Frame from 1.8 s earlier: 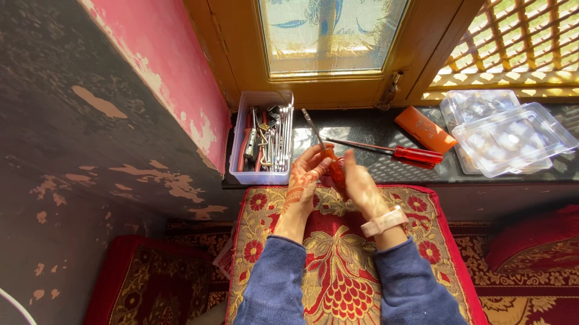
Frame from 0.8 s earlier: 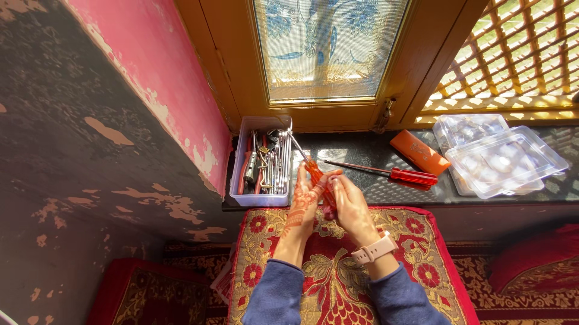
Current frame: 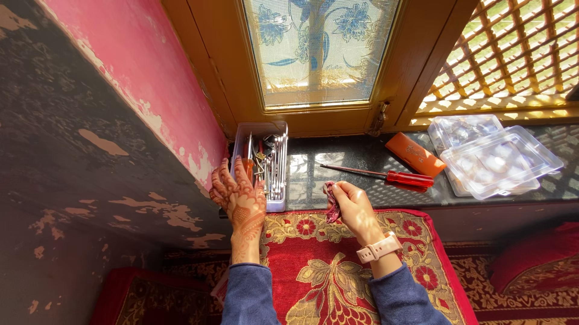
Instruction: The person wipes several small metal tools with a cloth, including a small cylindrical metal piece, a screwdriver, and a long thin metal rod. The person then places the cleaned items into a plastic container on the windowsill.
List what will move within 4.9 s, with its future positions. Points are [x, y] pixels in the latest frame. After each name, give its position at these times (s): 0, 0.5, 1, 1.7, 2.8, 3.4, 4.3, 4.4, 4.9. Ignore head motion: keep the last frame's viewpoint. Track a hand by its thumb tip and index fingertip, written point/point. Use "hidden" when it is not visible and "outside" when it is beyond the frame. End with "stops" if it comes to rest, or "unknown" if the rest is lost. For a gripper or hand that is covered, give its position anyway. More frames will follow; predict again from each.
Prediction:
small orange-handled screwdriver: [249, 164] [262, 170] stops
long red-handled screwdriver: [380, 175] [380, 175] [380, 175] [366, 178] [349, 177] [326, 182] [359, 189] [364, 202] [347, 183]
maroon patterned cloth: [332, 201] [338, 200] [394, 181] [379, 198] [385, 193] [344, 198] [360, 185] [384, 182] [352, 183]
orange rectangular case: [415, 154] [415, 154] [415, 154] [415, 154] [399, 167] [389, 172] stops
left hand: [257, 180]/[238, 158] [270, 187]/[257, 176] [266, 181]/[259, 164] [312, 187]/[310, 178] [312, 192]/[311, 186] [327, 190]/[324, 188] [349, 218]/[342, 203] [351, 227]/[348, 216] [334, 215]/[323, 192]
right hand: [334, 185]/[326, 192] [341, 184]/[333, 191] [396, 178]/[397, 170] [379, 199]/[385, 183] [388, 191]/[391, 178] [331, 202]/[339, 201] [368, 173]/[358, 176] [396, 170]/[388, 172] [374, 174]/[354, 171]

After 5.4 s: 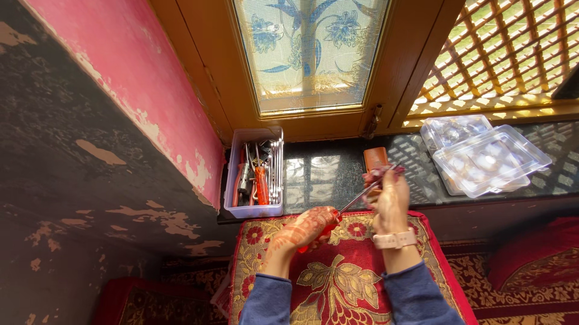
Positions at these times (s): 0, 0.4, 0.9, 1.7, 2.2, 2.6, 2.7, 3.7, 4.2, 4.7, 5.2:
long red-handled screwdriver: [349, 204] [303, 177] [304, 177] [291, 184] [292, 181] [291, 193] [289, 191] [299, 197] [295, 193] [290, 205] [300, 214]
maroon patterned cloth: [380, 179] [361, 184] [320, 194] [354, 202] [310, 216] [316, 226] [319, 223] [340, 190] [317, 203] [309, 213] [313, 236]
left hand: [331, 216]/[333, 220] [310, 185]/[310, 184] [312, 186]/[315, 184] [305, 185]/[309, 183] [303, 186]/[305, 186] [264, 183]/[278, 186] [265, 185]/[276, 189] [267, 181]/[277, 187] [273, 179]/[282, 190] [247, 183]/[263, 192] [265, 178]/[282, 192]
right hand: [391, 171]/[377, 174] [385, 170]/[361, 168] [316, 201]/[317, 187] [360, 199]/[354, 196] [308, 208]/[308, 199] [329, 191]/[337, 219] [336, 184]/[341, 215] [335, 190]/[329, 187] [310, 204]/[309, 200] [306, 217]/[306, 201] [308, 214]/[306, 231]

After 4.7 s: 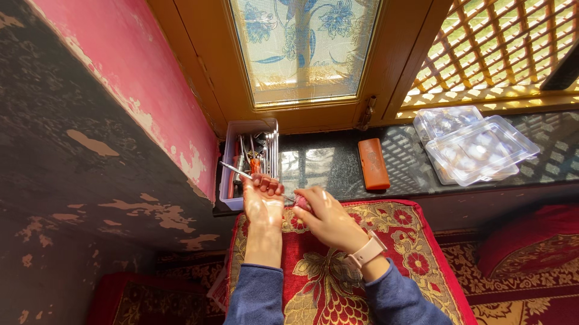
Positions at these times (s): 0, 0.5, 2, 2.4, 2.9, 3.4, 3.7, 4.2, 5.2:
long red-handled screwdriver: [283, 197] [293, 205] [289, 190] [320, 175] [312, 173] [324, 167] [286, 171] [298, 173] [278, 180]
maroon patterned cloth: [302, 204] [307, 227] hidden [345, 196] [326, 196] [343, 192] [319, 203] [334, 199] [314, 217]
left hand: [239, 175]/[256, 184] [257, 170]/[275, 183] [266, 171]/[280, 182] [326, 180]/[331, 175] [315, 179]/[326, 173] [325, 176]/[335, 168] [287, 175]/[298, 165] [294, 175]/[308, 163] [282, 176]/[288, 174]
right hand: [299, 208]/[299, 192] [301, 205]/[299, 222] [317, 208]/[303, 227] [337, 189]/[328, 190] [326, 202]/[327, 183] [336, 191]/[344, 185] [318, 204]/[321, 194] [326, 198]/[328, 196] [308, 226]/[303, 216]

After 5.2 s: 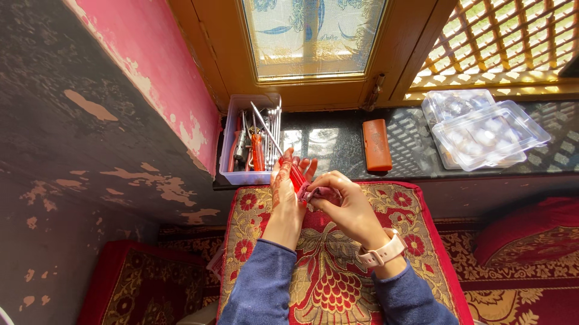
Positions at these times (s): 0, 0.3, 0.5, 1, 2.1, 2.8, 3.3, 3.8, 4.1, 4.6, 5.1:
long red-handled screwdriver: [283, 156] [294, 157] [332, 157] [300, 151] [356, 155] [326, 143] [327, 155] [318, 160] [320, 163] [328, 166] [307, 156]
maroon patterned cloth: [318, 193] [319, 188] [349, 172] [322, 187] [363, 178] [343, 179] [342, 177] [339, 182] [343, 176] [337, 174] [333, 181]
left hand: [287, 152]/[293, 151] [299, 154]/[311, 153] [324, 159]/[338, 160] [296, 157]/[307, 157] [344, 165]/[363, 159] [327, 158]/[330, 147] [332, 164]/[336, 157] [321, 164]/[324, 157] [327, 169]/[329, 167] [336, 172]/[336, 167] [315, 161]/[314, 154]
right hand: [312, 202]/[307, 192] [316, 194]/[314, 183] [334, 175]/[336, 167] [316, 195]/[316, 188] [354, 170]/[357, 163] [330, 182]/[336, 151] [340, 173]/[340, 156] [336, 186]/[337, 165] [351, 168]/[346, 160] [339, 180]/[342, 162] [330, 185]/[332, 170]

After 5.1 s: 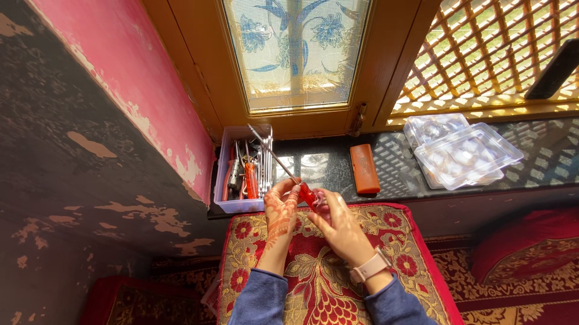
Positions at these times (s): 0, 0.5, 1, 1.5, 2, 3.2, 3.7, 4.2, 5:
long red-handled screwdriver: [295, 181] [308, 176] [305, 175] [351, 207] [340, 202] [316, 176] [316, 176] [368, 181] [369, 183]
maroon patterned cloth: [320, 204] [313, 219] [351, 195] [377, 191] [373, 192] [333, 194] [325, 195] [374, 189] [376, 189]
left hand: [303, 186]/[302, 180] [315, 187]/[315, 173] [316, 186]/[322, 188] [340, 220]/[335, 220] [330, 210]/[327, 222] [318, 191]/[320, 183] [317, 187]/[331, 185] [348, 207]/[328, 193] [338, 202]/[349, 214]
right hand: [318, 208]/[319, 193] [329, 197]/[314, 217] [365, 188]/[343, 199] [382, 181]/[374, 184] [385, 181]/[370, 182] [328, 194]/[322, 183] [328, 204]/[327, 178] [362, 186]/[355, 187] [368, 185]/[357, 190]

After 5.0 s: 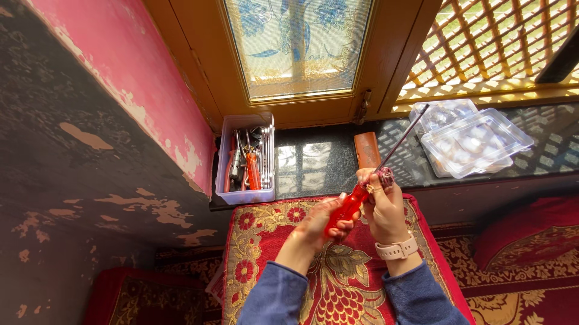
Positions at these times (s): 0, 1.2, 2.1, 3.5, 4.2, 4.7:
long red-handled screwdriver: [376, 172] [375, 169] [384, 173] [314, 170] [308, 155] [324, 161]
maroon patterned cloth: [384, 178] [381, 178] [381, 186] [346, 183] [337, 179] [328, 174]
left hand: [344, 191]/[355, 204] [337, 187]/[342, 200] [342, 202]/[358, 171] [338, 199]/[335, 208] [312, 158]/[317, 155] [324, 162]/[329, 160]
right hand: [375, 173]/[364, 179] [375, 173]/[364, 177] [383, 172]/[374, 170] [335, 191]/[335, 184] [340, 174]/[340, 182] [328, 180]/[332, 154]

